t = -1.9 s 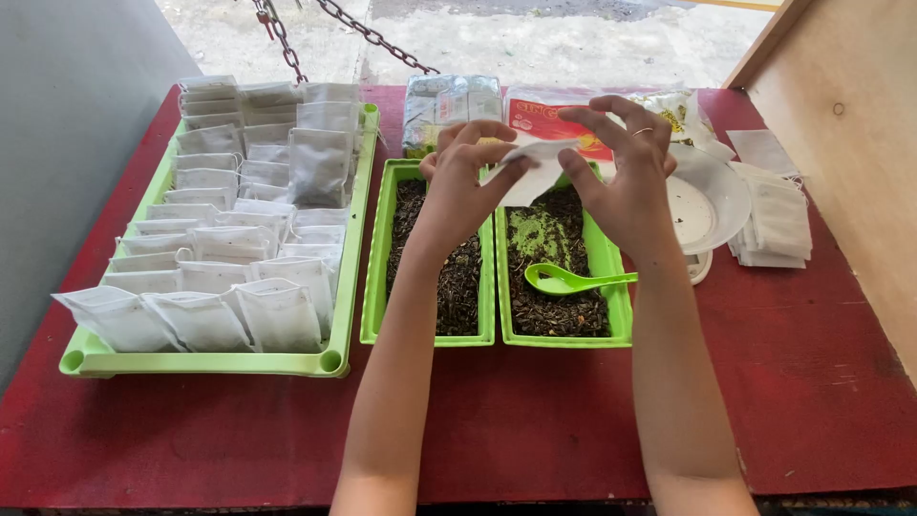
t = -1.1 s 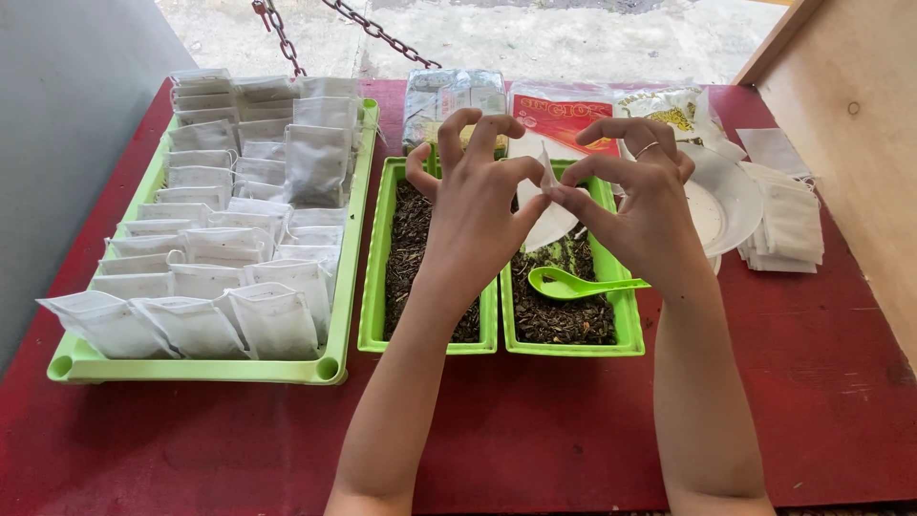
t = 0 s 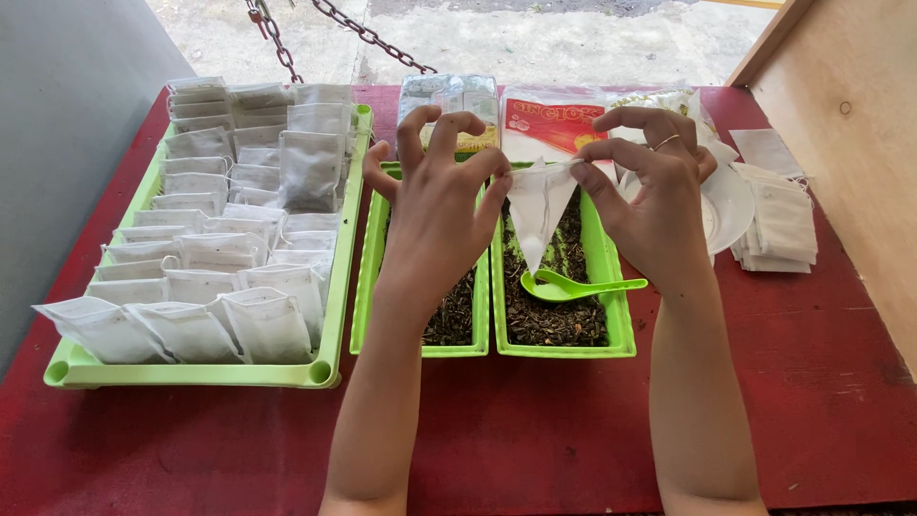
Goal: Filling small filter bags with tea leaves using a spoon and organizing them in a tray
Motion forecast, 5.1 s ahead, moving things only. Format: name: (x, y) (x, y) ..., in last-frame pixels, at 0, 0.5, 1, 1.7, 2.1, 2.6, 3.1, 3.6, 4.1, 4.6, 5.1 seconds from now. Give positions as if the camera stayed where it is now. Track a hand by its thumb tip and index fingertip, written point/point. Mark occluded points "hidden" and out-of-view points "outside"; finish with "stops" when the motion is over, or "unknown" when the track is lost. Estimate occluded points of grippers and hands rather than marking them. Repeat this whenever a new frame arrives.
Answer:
white filter bag: (540, 208) (546, 209) (538, 200) (535, 210) (543, 185) (538, 186) (550, 190) (564, 182) (569, 178) (592, 172) (579, 174)
left hand: (505, 186)/(502, 185) (562, 214)/(524, 172) (518, 181)/(511, 183) (524, 181)/(511, 182) (531, 187)/(518, 184) (511, 182)/(499, 181) (593, 242)/(539, 162) (569, 247)/(533, 172) (546, 211)/(530, 213) (555, 225)/(536, 228) (549, 208)/(539, 212)
right hand: (572, 166)/(576, 166) (572, 169)/(568, 164) (580, 161)/(577, 156) (564, 176)/(571, 167) (571, 172)/(574, 137) (559, 184)/(559, 168) (574, 159)/(575, 155) (592, 143)/(596, 136) (588, 143)/(592, 143) (622, 122)/(623, 134) (604, 131)/(607, 138)

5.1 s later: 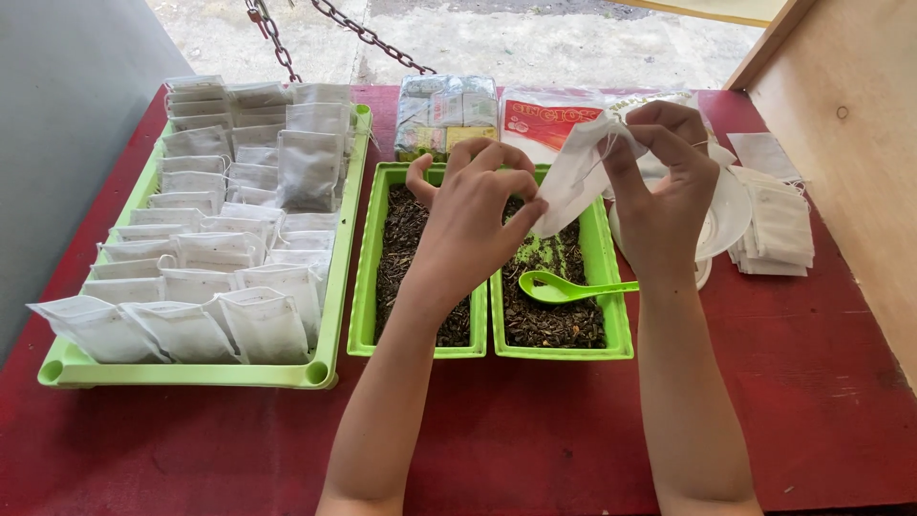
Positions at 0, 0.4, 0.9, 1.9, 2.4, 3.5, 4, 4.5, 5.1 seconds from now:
white filter bag: (577, 175) (575, 166) (546, 180) (538, 189) (499, 191) (503, 193) stops
green plastic spoon: (573, 290) (573, 290) (573, 290) (573, 290) (573, 290) (563, 192) (557, 188) (556, 199) (555, 188)
left hand: (547, 209)/(537, 213) (533, 158)/(529, 161) (518, 229)/(513, 207) (528, 234)/(518, 175) (472, 228)/(468, 194) (468, 213)/(471, 194) (468, 213)/(473, 198) (466, 219)/(471, 204) (466, 218)/(469, 204)
right hand: (603, 132)/(605, 139) (609, 128)/(609, 135) (572, 176)/(578, 131) (564, 185)/(572, 171) (595, 278)/(597, 263) (586, 188)/(589, 181) (567, 201)/(567, 193) (562, 227)/(560, 219) (562, 201)/(563, 197)

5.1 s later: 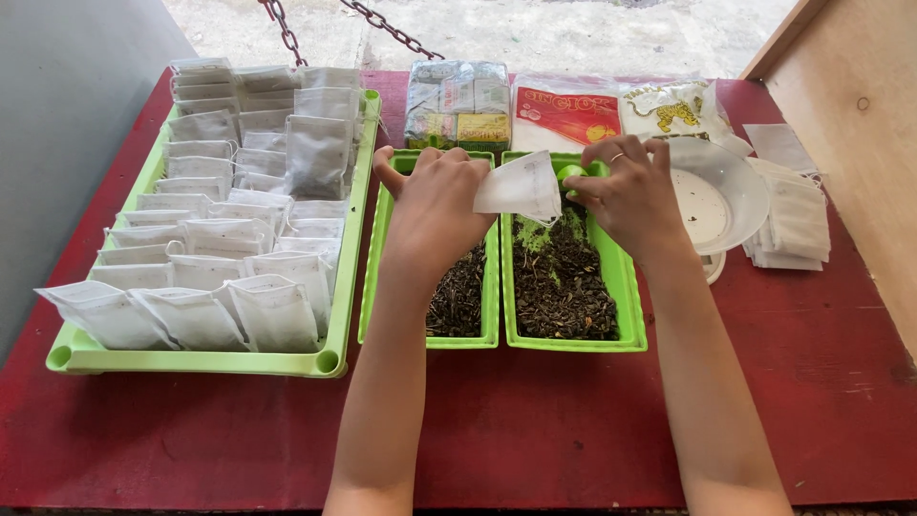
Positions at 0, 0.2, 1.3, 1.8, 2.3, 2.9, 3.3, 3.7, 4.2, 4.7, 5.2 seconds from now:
white filter bag: (517, 189) (518, 191) (522, 204) (512, 217) (534, 218) (540, 191) (530, 185) (506, 174) (508, 172) (536, 178) (562, 175)
green plastic spoon: (572, 178) (570, 190) (574, 247) (611, 207) (626, 184) (610, 163) (638, 140) (617, 201) (585, 247) (581, 263) (581, 263)
left hand: (479, 208)/(482, 194) (476, 208)/(482, 196) (474, 218)/(483, 209) (456, 234)/(469, 236) (515, 246)/(496, 236) (539, 230)/(513, 210) (525, 214)/(500, 203) (503, 198)/(477, 196) (493, 204)/(470, 193) (521, 208)/(499, 196) (526, 185)/(523, 173)
right hand: (576, 192)/(576, 188) (574, 218)/(568, 209) (583, 222)/(587, 231) (648, 167)/(640, 182) (672, 144)/(664, 167) (652, 174)/(643, 162) (714, 137)/(700, 137) (666, 157)/(676, 158) (620, 226)/(634, 239) (581, 195)/(586, 193) (594, 171)/(597, 171)

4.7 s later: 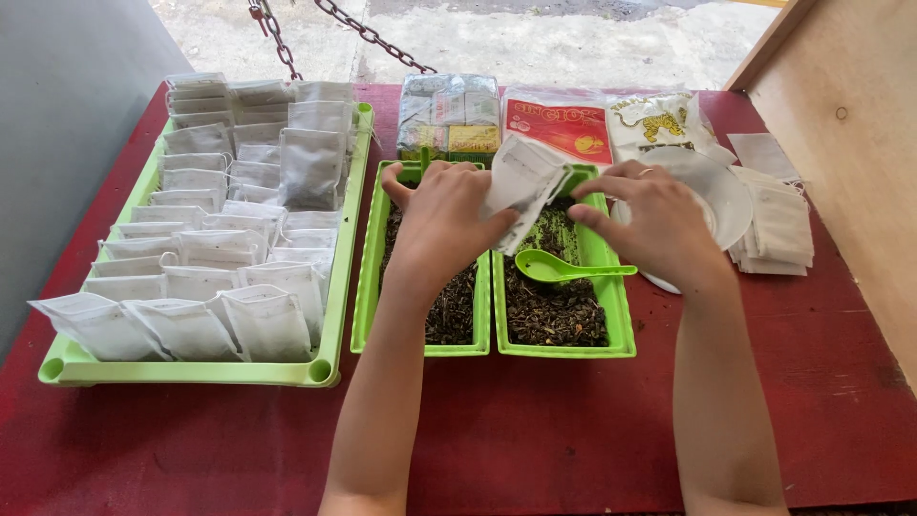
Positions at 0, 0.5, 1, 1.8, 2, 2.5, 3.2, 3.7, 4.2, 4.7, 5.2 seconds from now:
white filter bag: (524, 186) (549, 183) (555, 180) (562, 138) (571, 143) (556, 154) (583, 158) (577, 173) (576, 174) (573, 170) (568, 185)
left hand: (511, 215)/(489, 204) (515, 193)/(511, 181) (525, 192)/(512, 182) (547, 220)/(530, 201) (542, 212)/(536, 211) (547, 215)/(534, 202) (545, 211)/(538, 206) (545, 197)/(543, 196) (546, 193)/(541, 199) (550, 200)/(548, 194) (541, 205)/(547, 201)
right hand: (569, 203)/(574, 201) (579, 179)/(583, 180) (593, 176)/(598, 186) (564, 201)/(570, 188) (555, 207)/(559, 197) (556, 208)/(563, 185) (562, 201)/(564, 190) (562, 197)/(565, 198) (568, 196)/(570, 201) (563, 197)/(569, 197) (560, 209)/(572, 185)

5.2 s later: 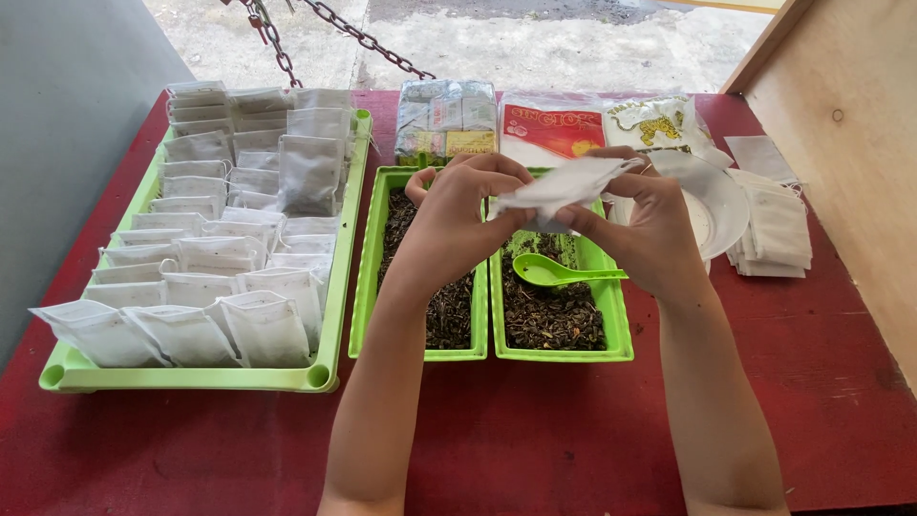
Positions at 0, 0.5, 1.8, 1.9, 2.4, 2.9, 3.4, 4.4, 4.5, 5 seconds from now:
white filter bag: (562, 191) (539, 195) (539, 226) (539, 228) (551, 230) (546, 234) (545, 231) (541, 204) stops
green plastic spoon: (565, 272) (565, 272) (565, 272) (565, 272) (565, 272) (565, 272) (565, 272) (566, 273) (566, 273) (570, 239)
left hand: (535, 211)/(542, 206) (534, 190)/(534, 180) (535, 196)/(532, 194) (536, 199)/(533, 197) (563, 217)/(545, 200) (543, 204)/(538, 208) (581, 278)/(566, 189) (515, 244)/(498, 209) stops
right hand: (554, 214)/(566, 190) (556, 224)/(558, 199) (600, 178)/(574, 163) (571, 214)/(557, 185) (561, 208)/(573, 200) (558, 215)/(564, 196) (587, 213)/(592, 198) (612, 274)/(634, 278) (611, 275)/(626, 278) (613, 200)/(607, 185)

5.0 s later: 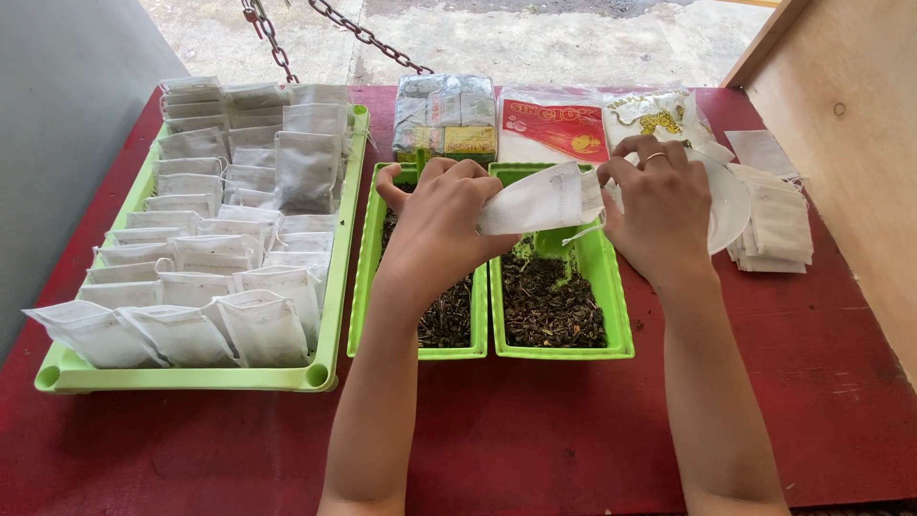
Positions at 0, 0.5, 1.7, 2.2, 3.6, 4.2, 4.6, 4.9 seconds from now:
white filter bag: (539, 201) (538, 201) (513, 207) (533, 226) (515, 218) (508, 218) (511, 227) (532, 212)
green plastic spoon: (570, 236) (568, 235) (596, 232) (624, 188) (554, 267) (600, 234) (627, 180) (605, 171)
left hand: (512, 240)/(498, 208) (509, 241)/(497, 210) (475, 234)/(469, 221) (506, 275)/(484, 254) (480, 257)/(464, 242) (491, 266)/(459, 251) (480, 265)/(462, 259) (527, 266)/(482, 260)
right hand: (614, 196)/(608, 181) (605, 213)/(600, 200) (637, 180)/(646, 177) (700, 146)/(687, 155) (564, 230)/(561, 229) (635, 181)/(626, 185) (712, 138)/(691, 152) (681, 163)/(651, 157)

